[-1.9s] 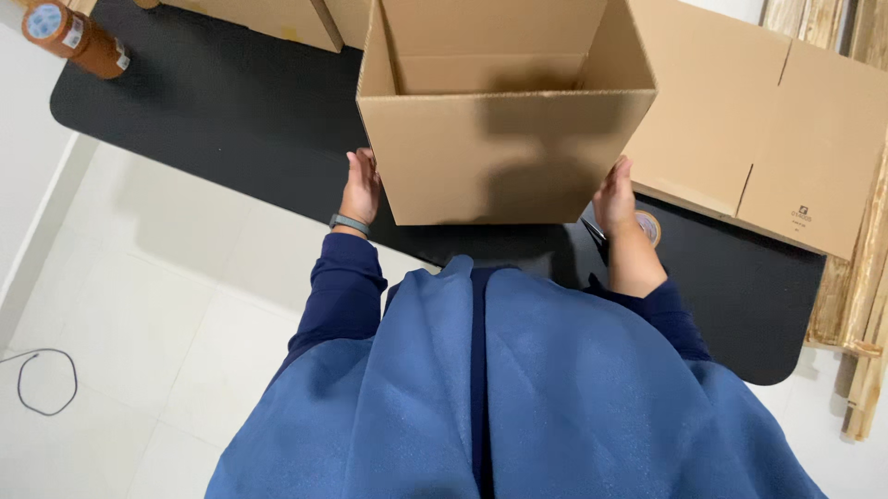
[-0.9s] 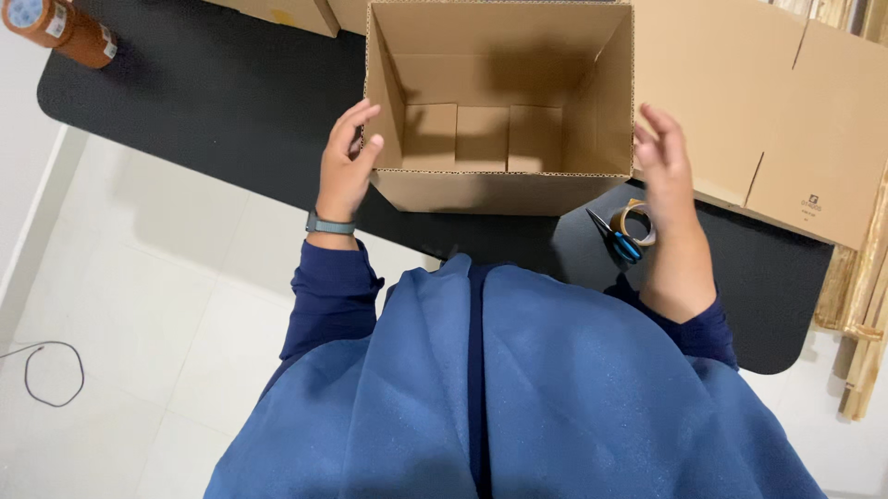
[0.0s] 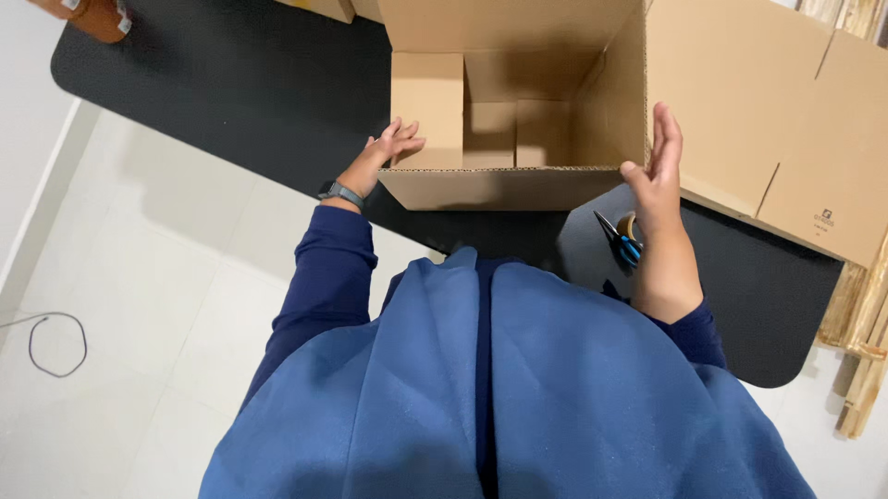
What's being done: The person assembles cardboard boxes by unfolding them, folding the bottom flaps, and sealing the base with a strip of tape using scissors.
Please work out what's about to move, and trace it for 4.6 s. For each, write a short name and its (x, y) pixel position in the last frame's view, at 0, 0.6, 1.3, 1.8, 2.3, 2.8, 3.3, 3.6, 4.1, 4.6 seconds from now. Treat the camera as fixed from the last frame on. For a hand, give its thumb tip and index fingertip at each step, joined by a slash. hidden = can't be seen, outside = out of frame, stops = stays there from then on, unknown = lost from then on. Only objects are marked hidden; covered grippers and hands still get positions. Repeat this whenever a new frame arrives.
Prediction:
open cardboard box: (511, 108) (505, 109) (506, 108) (497, 115) (498, 112) (495, 123) (502, 117) (498, 115) (511, 115) (508, 111)
roll of brown packing tape: (630, 227) (630, 227) (630, 227) (630, 227) (630, 227) (630, 227) (630, 227) (630, 227) (672, 227) (669, 217)
left hand: (390, 130)/(415, 126) (418, 172)/(427, 130) (388, 190)/(418, 154) (406, 159)/(362, 120) (405, 152)/(385, 124) (400, 152)/(387, 126) (495, 153)/(484, 107) (536, 165)/(528, 117) stops
right hand: (626, 164)/(660, 108) (619, 176)/(581, 146) (627, 167)/(611, 143) (600, 154)/(636, 137) (593, 77)/(631, 17) (553, 103)/(553, 85) (545, 136)/(550, 114) (547, 136)/(553, 115) (634, 234)/(646, 228) (625, 232)/(632, 230)

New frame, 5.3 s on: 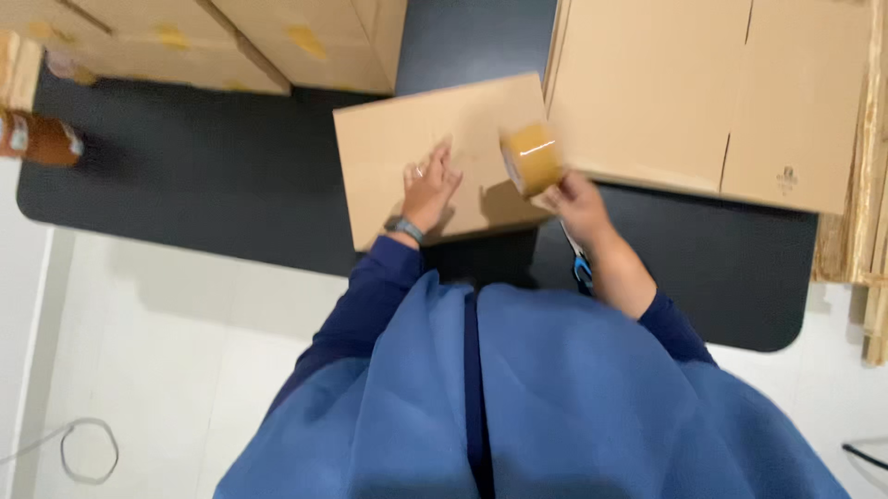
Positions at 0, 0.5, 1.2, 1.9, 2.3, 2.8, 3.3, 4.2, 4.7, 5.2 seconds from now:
roll of brown packing tape: (531, 158) (471, 166) (465, 175) (447, 150) (433, 163) (425, 156) (438, 165) (433, 166) (434, 167) (449, 158)
small scrap of brown tape: hidden (467, 134) (603, 183) (584, 206) stops
left hand: (462, 169)/(449, 143) (466, 182)/(452, 177) (451, 173)/(447, 167) (431, 153)/(443, 149) (429, 167)/(414, 123) (449, 178)/(417, 127) (455, 202)/(427, 127) (456, 200)/(427, 135) (457, 202)/(425, 139) (450, 188)/(432, 140)
right hand: (546, 190)/(542, 175) (477, 180)/(485, 175) (606, 181)/(609, 182) (440, 192)/(465, 115) (432, 197)/(440, 126) (449, 189)/(441, 155) (465, 160)/(461, 133) (460, 180)/(458, 162) (456, 192)/(457, 163) (448, 195)/(473, 142)

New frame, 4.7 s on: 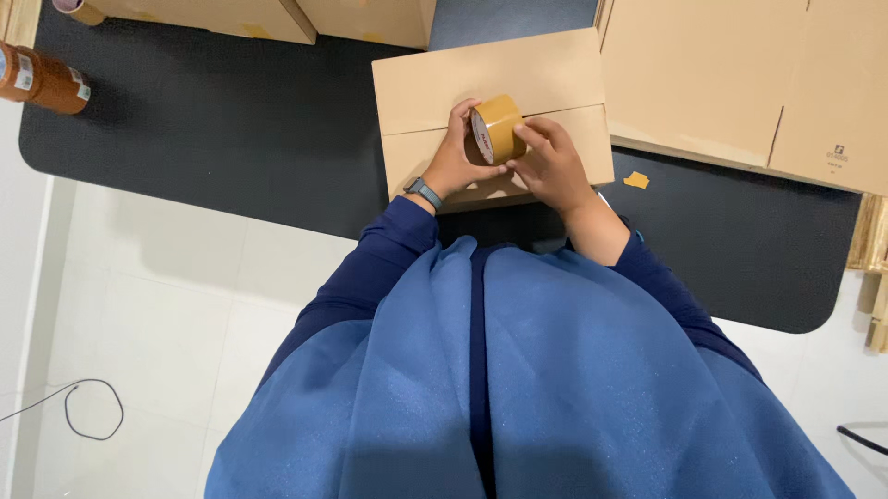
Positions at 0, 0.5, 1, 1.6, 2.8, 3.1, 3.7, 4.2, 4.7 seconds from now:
roll of brown packing tape: (497, 129) (516, 119) (495, 143) (502, 141) (507, 125) stops
left hand: (507, 170)/(478, 99) (500, 154)/(485, 101) (464, 124)/(486, 114) (499, 155)/(491, 111) (498, 150)/(492, 151) (503, 157)/(498, 154) (509, 162)/(504, 143) stops
right hand: (508, 158)/(516, 126) (501, 161)/(533, 104) (517, 163)/(524, 112) (509, 166)/(520, 132) (505, 153)/(507, 128) (509, 151)/(520, 119) (516, 154)/(521, 131) (515, 155)/(523, 136) (518, 155)/(524, 149)

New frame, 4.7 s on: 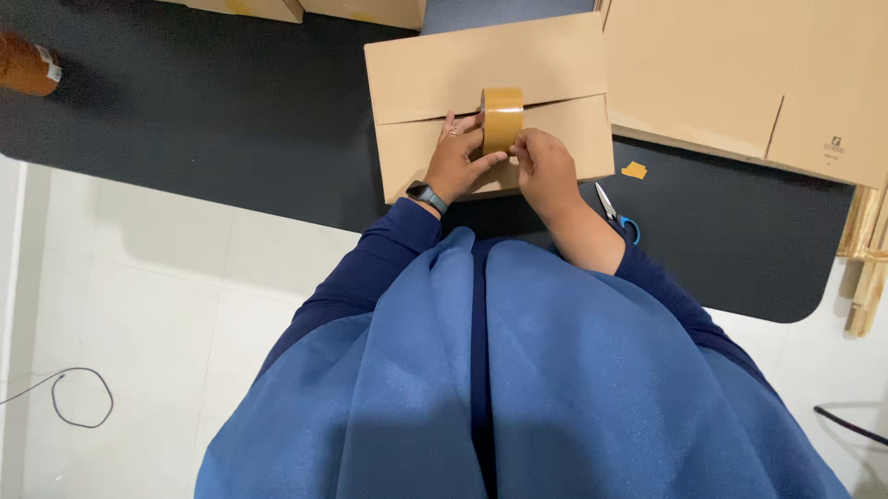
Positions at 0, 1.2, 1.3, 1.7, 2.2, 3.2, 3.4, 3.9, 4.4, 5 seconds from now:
roll of brown packing tape: (502, 121) (504, 121) (504, 121) (505, 119) (512, 113) (519, 126) (527, 134) (506, 121) (481, 142) (467, 173)
left hand: (507, 156)/(502, 139) (509, 154)/(504, 136) (511, 153)/(505, 135) (511, 153)/(501, 147) (523, 150)/(499, 149) (519, 149)/(497, 135) (520, 170)/(503, 145) (502, 159)/(477, 137) (442, 140)/(460, 128) (439, 186)/(458, 165)
right hand: (514, 147)/(520, 141) (522, 118)/(526, 125) (523, 116)/(527, 122) (521, 130)/(526, 132) (527, 125)/(536, 116) (547, 110)/(556, 118) (569, 97)/(577, 97) (577, 94)/(581, 97) (634, 69)/(634, 74) (726, 39)/(731, 35)

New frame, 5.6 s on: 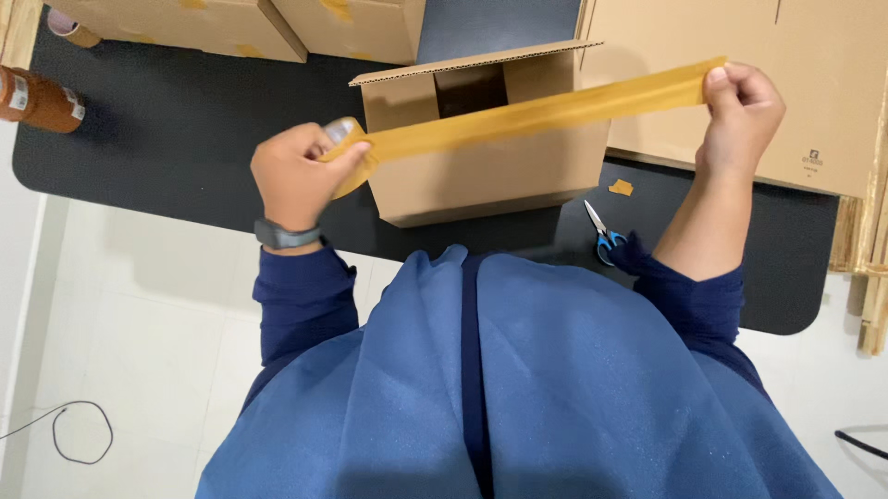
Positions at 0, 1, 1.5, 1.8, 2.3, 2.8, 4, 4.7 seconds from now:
roll of brown packing tape: (341, 157) (291, 140) (315, 188) (306, 173) (299, 166) (307, 162) (303, 157) (301, 174)
left hand: (372, 157)/(350, 159) (317, 140)/(282, 143) (311, 183)/(301, 187) (329, 171)/(303, 179) (333, 170)/(309, 149) (331, 160)/(304, 155) (332, 158)/(303, 143) (333, 169)/(306, 158)
right hand: (704, 74)/(705, 74) (721, 51)/(726, 50) (710, 84)/(716, 94) (706, 89)/(704, 102) (708, 107)/(702, 117) (680, 108)/(677, 111) (661, 98)/(660, 102) (663, 95)/(662, 100)

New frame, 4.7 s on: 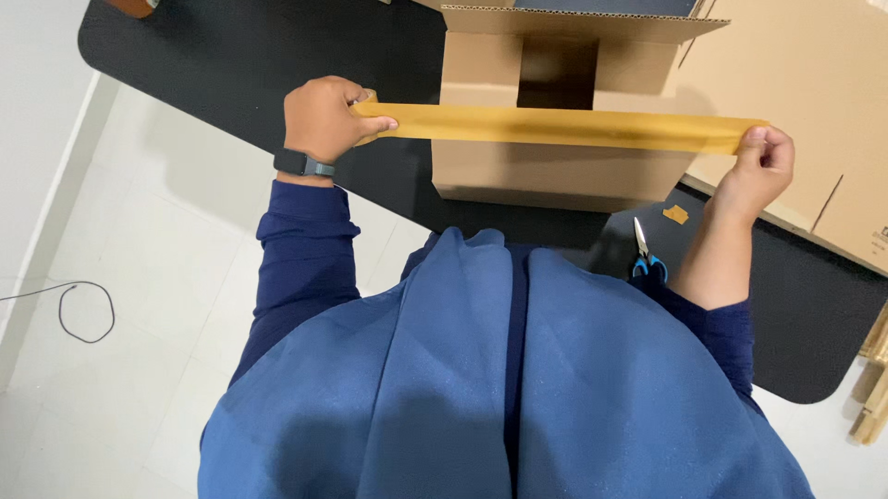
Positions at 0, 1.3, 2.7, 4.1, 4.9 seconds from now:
roll of brown packing tape: (361, 118) (378, 100) (388, 114) (389, 116) (405, 120)
blue-handled scissors: (645, 255) (645, 255) (645, 255) (459, 170) (421, 175)
left hand: (394, 121)/(369, 102) (411, 103)/(387, 94) (416, 113)/(393, 107) (411, 106)/(395, 110) (421, 102)/(429, 98)
right hand: (758, 128)/(755, 134) (703, 122)/(704, 122) (663, 147)/(667, 154) (460, 169)/(464, 161) (397, 182)/(417, 173)

